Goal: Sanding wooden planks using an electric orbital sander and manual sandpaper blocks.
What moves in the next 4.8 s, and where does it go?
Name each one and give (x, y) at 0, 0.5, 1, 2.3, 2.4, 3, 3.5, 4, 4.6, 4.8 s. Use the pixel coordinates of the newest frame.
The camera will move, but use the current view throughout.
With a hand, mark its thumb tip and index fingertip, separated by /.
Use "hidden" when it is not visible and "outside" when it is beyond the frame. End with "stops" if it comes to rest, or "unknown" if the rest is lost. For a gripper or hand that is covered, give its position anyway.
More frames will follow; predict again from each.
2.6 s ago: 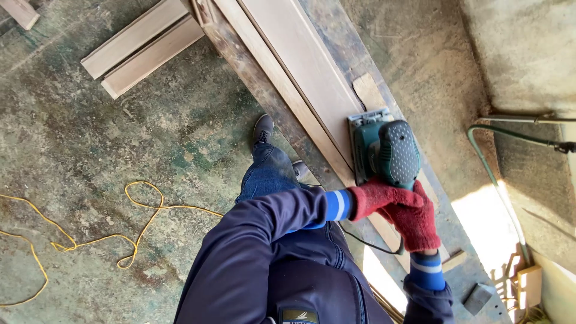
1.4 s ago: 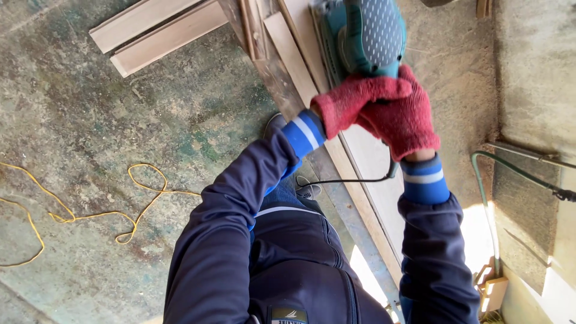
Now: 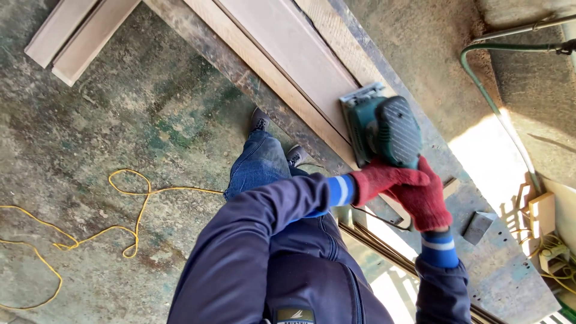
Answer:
teal electric orbital sander: (385, 131) (340, 61) (466, 198) (452, 175) (450, 168) (497, 202) (551, 279) (535, 280) (485, 173) (451, 116)
left hand: (428, 175)/(409, 166) (361, 111)/(357, 106) (439, 219)/(434, 202) (435, 196)/(426, 188) (412, 188)/(409, 184) (411, 210)/(408, 205) (488, 299)/(454, 269) (476, 294)/(454, 277) (422, 198)/(410, 185) (387, 153)/(382, 151)
right hand: (389, 184)/(403, 159) (351, 131)/(365, 115) (432, 217)/(432, 197) (421, 193)/(418, 179) (408, 189)/(410, 171) (424, 220)/(424, 207) (446, 268)/(447, 265) (433, 270)/(442, 271) (419, 193)/(416, 187) (393, 155)/(390, 146)

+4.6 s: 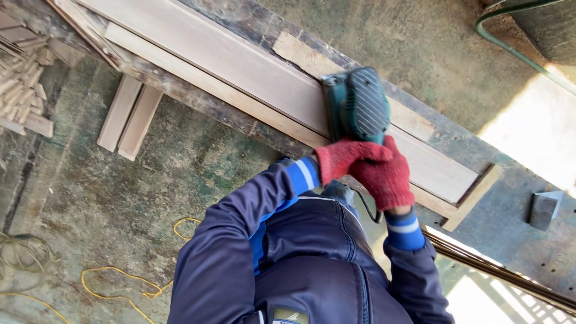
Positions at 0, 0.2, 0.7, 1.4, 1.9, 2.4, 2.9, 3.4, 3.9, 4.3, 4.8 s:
teal electric orbital sander: (358, 106) (302, 71) (265, 102) (575, 278) outside outside outside hidden hidden hidden hidden
long pale wooden plank: (265, 79) (265, 79) (265, 79) (265, 79) (265, 79) (265, 79) (265, 79) (265, 79) (265, 79) (265, 79) (316, 129)
folded grey sandpaper: (544, 210) (544, 210) (544, 210) (544, 210) (544, 210) (544, 210) (544, 205) (471, 176) (257, 162) (270, 99) (293, 119)
left hand: (387, 151)/(383, 142) (332, 122)/(336, 121) (277, 145)/(282, 125) (452, 247)/(468, 239) (452, 236)/(449, 227) (441, 231)/(436, 221) (417, 220)/(412, 208) (349, 209)/(342, 177) (261, 145)/(268, 133) (136, 33)/(129, 32) (168, 50)/(165, 57)
right hand: (366, 149)/(373, 143) (319, 124)/(327, 115) (276, 152)/(274, 136) (528, 289)/(517, 273) (553, 287)/(546, 273) (536, 279)/(529, 287) (520, 199)/(533, 205) (476, 178)/(468, 171) (260, 173)/(242, 137) (281, 104)/(284, 95) (301, 121)/(313, 118)

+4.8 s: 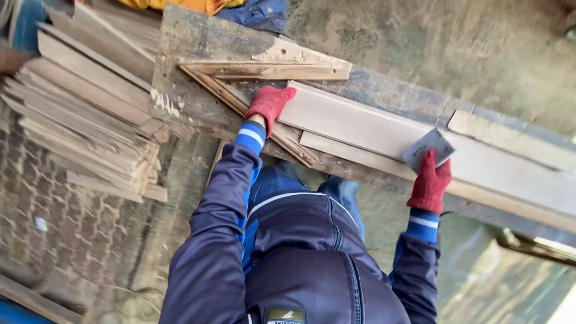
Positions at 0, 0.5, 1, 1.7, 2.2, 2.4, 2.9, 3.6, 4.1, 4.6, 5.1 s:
long pale wooden plank: (445, 157) (441, 158) (454, 172) (453, 178) (451, 175) (449, 172) (451, 176) (452, 178) (452, 178) (453, 180) (447, 186)
folded grey sandpaper: (428, 150) (442, 154) (364, 138) (357, 136) (314, 152) (318, 151) (343, 129) (340, 140) (299, 138) (308, 143) (333, 147)
left hand: (290, 94)/(278, 99) (288, 105)/(282, 82) (309, 150)/(300, 113) (314, 147)/(305, 120) (313, 155)/(306, 117) (314, 153)/(305, 116) (315, 161)/(309, 123) (313, 162)/(308, 132) (312, 166)/(307, 137) (312, 168)/(306, 139) (309, 170)/(304, 139)
right hand: (429, 150)/(436, 146) (429, 154)/(444, 141) (372, 145)/(365, 136) (336, 133)/(357, 121) (330, 154)/(323, 139) (347, 153)/(352, 138) (331, 137)/(329, 127) (334, 139)/(328, 131) (313, 140)/(299, 130) (322, 144)/(302, 134) (335, 148)/(322, 139)

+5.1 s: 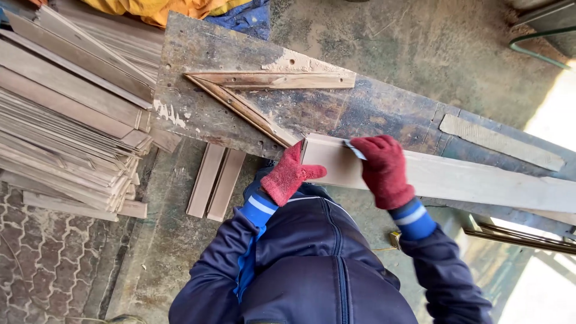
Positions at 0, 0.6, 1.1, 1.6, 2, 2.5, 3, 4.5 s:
long pale wooden plank: (464, 180) (472, 179) (466, 177) (467, 174) (471, 165) (474, 168) (465, 169) (434, 171)
folded grey sandpaper: (356, 149) (347, 150) (339, 153) (309, 148) (425, 156) (435, 165) (429, 167) (412, 151)
left hand: (333, 174)/(323, 144) (334, 174)/(323, 143) (323, 171)/(310, 140) (318, 171)/(308, 145) (307, 165)/(292, 137) (298, 175)/(283, 139) (295, 178)/(282, 143) (315, 162)/(313, 128)
right hand: (357, 150)/(344, 143) (367, 154)/(350, 148) (358, 157)/(345, 146) (321, 148)/(312, 137) (430, 154)/(421, 146) (448, 161)/(441, 155) (448, 163)/(443, 158) (410, 150)/(409, 145)

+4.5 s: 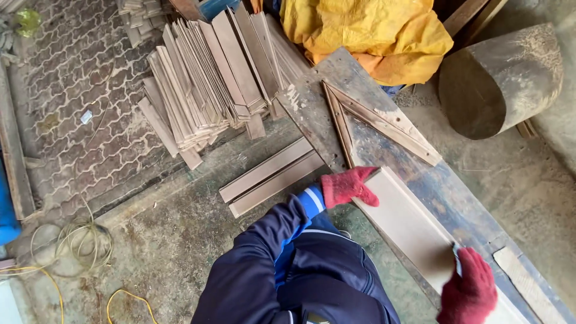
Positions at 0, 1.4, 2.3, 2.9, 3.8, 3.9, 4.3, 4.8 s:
long pale wooden plank: (472, 283) outside (507, 287) (513, 290) (505, 292) (510, 289) (516, 292) (521, 317)
folded grey sandpaper: (457, 259) (431, 269) (406, 233) (435, 223) (437, 200) (434, 206) (425, 213) (391, 285)
left hand: (375, 205)/(391, 180) (441, 180)/(475, 207) (452, 170)/(475, 200) (447, 179)/(459, 211) (449, 175)/(464, 205) (450, 173)/(464, 202) (446, 176)/(455, 203) (434, 217)/(444, 207)
right hand: (455, 257)/(459, 251) (434, 264)/(448, 267) (408, 216)/(413, 227) (432, 215)/(434, 229) (429, 194)/(435, 205) (425, 199)/(430, 213) (415, 203)/(420, 221) (392, 270)/(399, 275)

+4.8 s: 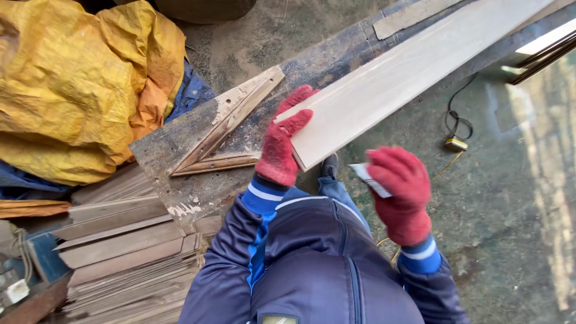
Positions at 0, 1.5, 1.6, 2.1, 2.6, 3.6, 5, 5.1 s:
long pale wooden plank: (432, 56) (463, 45) (448, 53) (404, 64) (437, 74) stops
folded grey sandpaper: (370, 179) (379, 133) (388, 119) (427, 120) (430, 90) (417, 86) (473, 46) (478, 39)
left hand: (310, 111)/(307, 88) (275, 128)/(262, 121) (267, 130)/(253, 126) (236, 151)/(223, 149) (314, 114)/(302, 96) (351, 114)/(333, 98) (348, 114)/(326, 102) (346, 116)/(325, 103)
right hand: (356, 171)/(361, 169) (392, 116)/(381, 119) (403, 106)/(393, 110) (421, 121)/(427, 116) (425, 91)/(428, 82) (425, 81)/(415, 82) (483, 38)/(470, 41) (489, 35)/(477, 37)

